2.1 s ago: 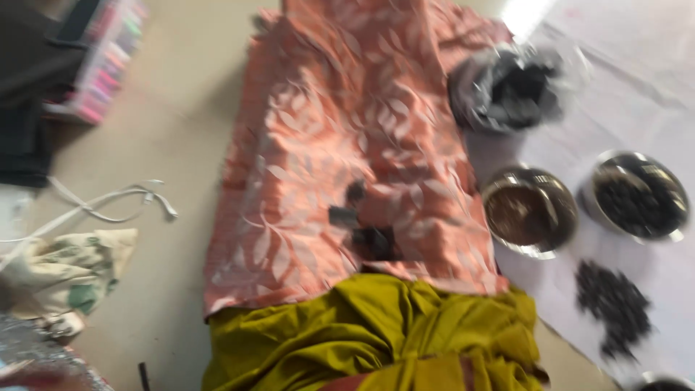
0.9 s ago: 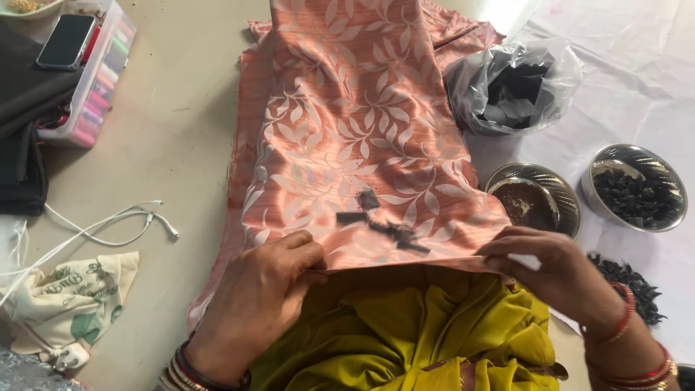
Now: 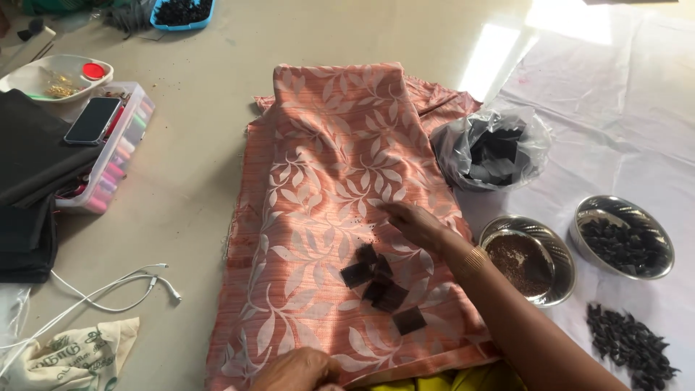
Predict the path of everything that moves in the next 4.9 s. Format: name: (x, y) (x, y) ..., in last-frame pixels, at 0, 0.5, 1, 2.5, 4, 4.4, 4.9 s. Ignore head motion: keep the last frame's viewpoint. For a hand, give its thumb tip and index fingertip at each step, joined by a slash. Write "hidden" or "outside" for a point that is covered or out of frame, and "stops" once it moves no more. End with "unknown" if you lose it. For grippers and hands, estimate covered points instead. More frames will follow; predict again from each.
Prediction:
bunch of black mesh squares: hidden hidden hidden (527, 166) (524, 151) (530, 146) (538, 170)
left hand: (342, 390)/(337, 386) (348, 322)/(323, 268) (350, 318)/(327, 283) (342, 316)/(320, 285) (342, 312)/(321, 282) (339, 311)/(318, 280) (333, 306)/(314, 276)
right hand: (389, 220)/(379, 208) (362, 245)/(358, 238) (431, 220)/(428, 200) (512, 171)/(518, 157) (524, 162)/(529, 147) (547, 142)/(545, 128) (550, 168)/(540, 166)

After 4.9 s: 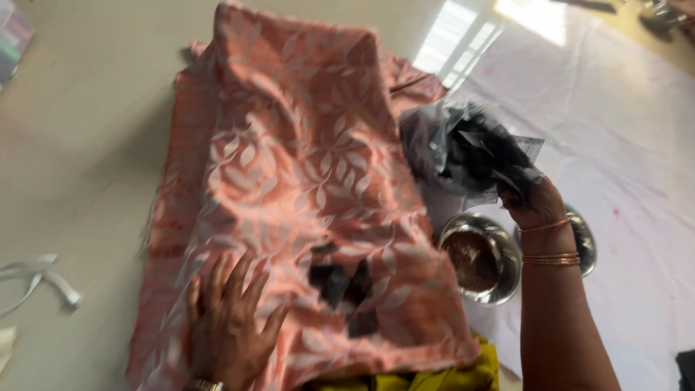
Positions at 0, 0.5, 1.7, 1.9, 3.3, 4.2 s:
bunch of black mesh squares: (506, 165) (349, 267) (342, 265) (332, 260) (323, 249) (323, 249)
left hand: (287, 306)/(264, 269) (284, 306)/(262, 269) (286, 305)/(267, 264) (288, 305)/(269, 267) (288, 302)/(270, 264) (341, 318)/(341, 308)
right hand: (520, 166)/(509, 161) (371, 261)/(364, 229) (385, 232)/(382, 226) (333, 267)/(331, 250) (336, 244)/(339, 239) (358, 294)/(357, 280)

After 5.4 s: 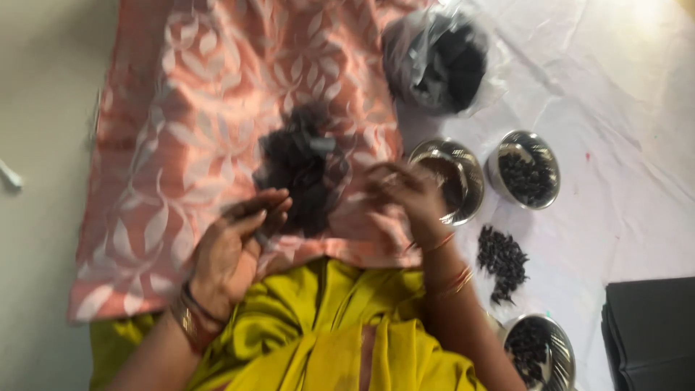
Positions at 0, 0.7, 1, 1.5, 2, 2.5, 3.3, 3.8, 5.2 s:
small black mesh square: (261, 209) (257, 203) (257, 204) (263, 211) (263, 211) (271, 213) (306, 223) (303, 228) (313, 226)
left hand: (262, 213)/(273, 195) (264, 208)/(277, 197) (263, 208)/(276, 198) (265, 204)/(280, 200) (262, 205)/(277, 200) (273, 209)/(289, 198) (301, 224)/(317, 211) (306, 231)/(323, 213) (310, 236)/(339, 223)
right hand: (382, 178)/(373, 173) (439, 197)/(447, 179) (451, 182)/(454, 176) (465, 169)/(464, 165) (398, 153)/(390, 134) (444, 192)/(446, 183) (316, 214)/(311, 209) (314, 211)/(305, 209) (334, 207)/(324, 174)

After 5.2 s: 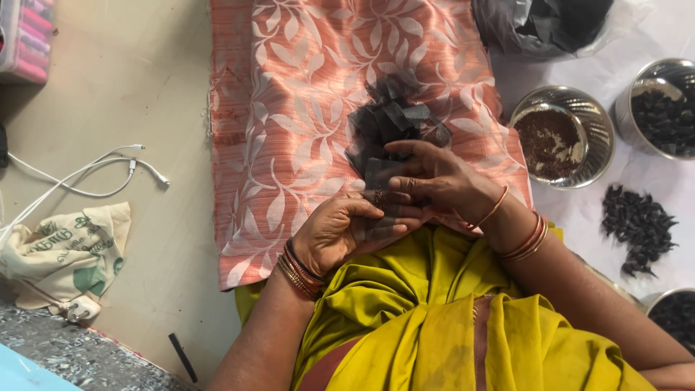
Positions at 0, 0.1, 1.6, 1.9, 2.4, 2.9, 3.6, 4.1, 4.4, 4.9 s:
small black mesh square: (380, 201) (383, 205) (394, 215) (399, 213) (396, 217) (392, 219) (394, 209) (393, 211) (389, 209) (387, 212)
left hand: (378, 210)/(405, 195) (380, 215)/(409, 204) (387, 224)/(401, 236) (389, 222)/(398, 222) (392, 224)/(392, 220) (390, 226)/(388, 214) (391, 225)/(382, 192) (387, 220)/(383, 209) (381, 223)/(378, 212) (376, 220)/(378, 211)
right hand: (399, 180)/(388, 149) (398, 188)/(381, 157) (430, 221)/(404, 199) (428, 213)/(422, 207) (413, 221)/(406, 209) (405, 229)/(397, 201) (403, 220)/(393, 200) (402, 213)/(399, 209) (400, 213)/(397, 209) (396, 213)/(397, 208)

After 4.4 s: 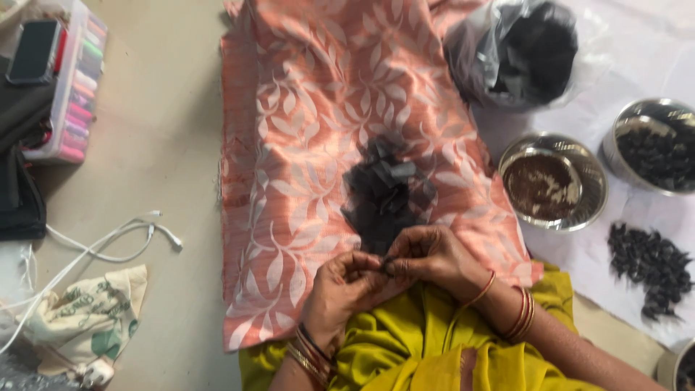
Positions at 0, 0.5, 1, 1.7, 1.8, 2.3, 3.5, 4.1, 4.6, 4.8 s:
small black mesh square: (384, 264) (383, 266) (386, 262) (382, 260) (382, 261) (393, 264) (396, 267) (406, 265) (391, 268) (394, 268)
left hand: (379, 277)/(376, 267) (374, 274)/(375, 266) (380, 275)/(380, 267) (387, 275)/(377, 267) (387, 273)/(377, 266) (389, 270)/(388, 259) (393, 268)/(393, 265) (404, 271)/(401, 266) (385, 257)/(391, 253) (387, 260)/(398, 262)
right hand: (394, 267)/(392, 263) (391, 267)/(393, 261) (392, 269)/(393, 262) (393, 269)/(392, 260) (393, 270)/(395, 261) (398, 270)/(396, 263) (409, 269)/(398, 266) (412, 263)/(408, 248) (404, 266)/(388, 232) (417, 271)/(382, 239)

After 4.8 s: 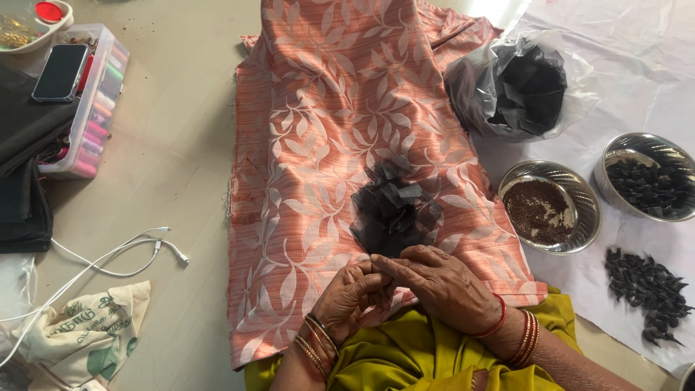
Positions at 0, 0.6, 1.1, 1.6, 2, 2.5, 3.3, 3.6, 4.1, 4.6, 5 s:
small black mesh square: (388, 282) (405, 281) (407, 279) (390, 279) (395, 275) (402, 275) (407, 277) (398, 272) (399, 286) (406, 284) (400, 279)
left hand: (381, 275)/(391, 278) (402, 286)/(399, 279) (404, 284)/(407, 275) (389, 281)/(398, 274) (391, 272)/(405, 270) (400, 278)/(404, 280) (403, 277)/(402, 274) (396, 272)/(400, 274) (399, 286)/(400, 298) (402, 282)/(405, 283) (402, 281)/(403, 274)
right hand: (409, 286)/(377, 253) (410, 281)/(397, 229) (414, 274)/(402, 252) (398, 293)/(378, 242) (401, 290)/(383, 238) (403, 284)/(386, 237) (413, 275)/(401, 243) (400, 294)/(391, 254) (400, 310)/(412, 291) (402, 270)/(412, 289) (396, 264)/(412, 285)

